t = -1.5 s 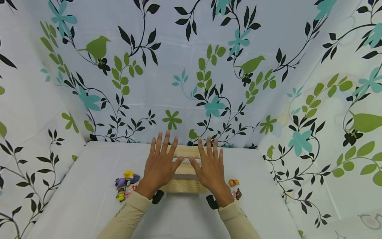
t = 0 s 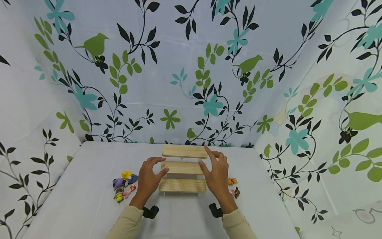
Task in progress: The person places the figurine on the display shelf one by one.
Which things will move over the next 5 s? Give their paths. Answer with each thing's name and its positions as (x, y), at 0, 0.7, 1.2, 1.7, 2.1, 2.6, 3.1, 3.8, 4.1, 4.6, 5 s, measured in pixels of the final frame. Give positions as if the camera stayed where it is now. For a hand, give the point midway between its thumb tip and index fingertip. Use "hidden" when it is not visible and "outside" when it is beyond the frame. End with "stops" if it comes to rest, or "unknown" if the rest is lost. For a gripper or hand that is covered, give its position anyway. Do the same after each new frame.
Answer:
yellow and red bear figurine: (232, 181) (232, 181) (232, 181) (232, 181) (232, 181) (232, 181) (232, 180) (232, 176) (231, 171) (227, 162) (223, 156)
right hand: (199, 153) (212, 155) (221, 158) (227, 164) (231, 168) (231, 174) (230, 177) (226, 175) (225, 170) (221, 160) (216, 154)

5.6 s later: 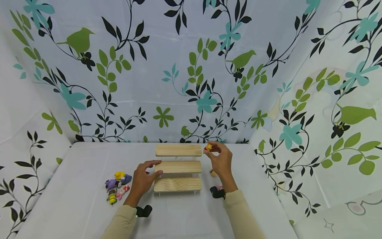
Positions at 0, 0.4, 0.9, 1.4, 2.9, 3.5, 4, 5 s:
yellow and red bear figurine: (209, 147) (201, 146) (195, 146) (194, 147) stops
right hand: (203, 146) (196, 145) (190, 144) (189, 145) (194, 146) (206, 149) (210, 155) (210, 166)

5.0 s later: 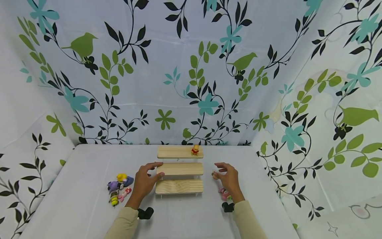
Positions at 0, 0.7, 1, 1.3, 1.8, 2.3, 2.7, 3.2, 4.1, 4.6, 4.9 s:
small beige figurine: (215, 175) (215, 175) (215, 175) (215, 175) (214, 175) (214, 172) (214, 171) (215, 169) (214, 157) (212, 150) (210, 146)
right hand: (211, 168) (211, 174) (210, 175) (210, 175) (210, 175) (210, 171) (209, 169) (210, 168) (210, 154) (208, 147) (206, 144)

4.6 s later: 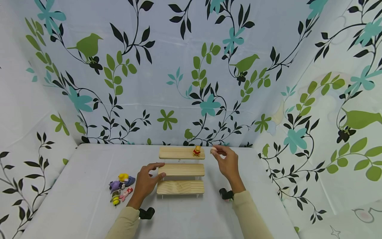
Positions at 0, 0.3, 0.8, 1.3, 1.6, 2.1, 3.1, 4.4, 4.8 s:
small beige figurine: (214, 151) (212, 147) (208, 142) (199, 140) (194, 142) (188, 144) (182, 151) stops
right hand: (210, 148) (208, 145) (203, 140) (195, 139) (190, 140) (184, 142) (178, 148) (181, 146) (189, 143)

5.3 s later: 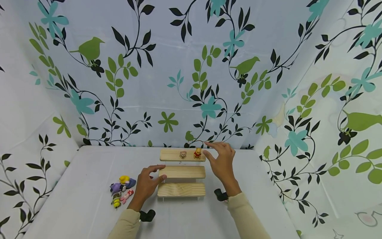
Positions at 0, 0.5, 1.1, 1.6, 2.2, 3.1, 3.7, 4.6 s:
right hand: (201, 147) (211, 152) (222, 161) (227, 168) (228, 177) (227, 191) (226, 194) (224, 197)

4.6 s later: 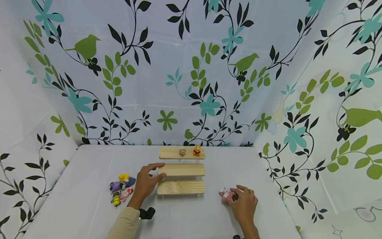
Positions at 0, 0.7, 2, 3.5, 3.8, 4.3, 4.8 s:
pink figurine with green and yellow top: (226, 195) (221, 195) (222, 185) (218, 170) (215, 167) (209, 164) (202, 164)
right hand: (224, 194) (218, 193) (219, 184) (212, 167) (210, 165) (204, 163) (197, 162)

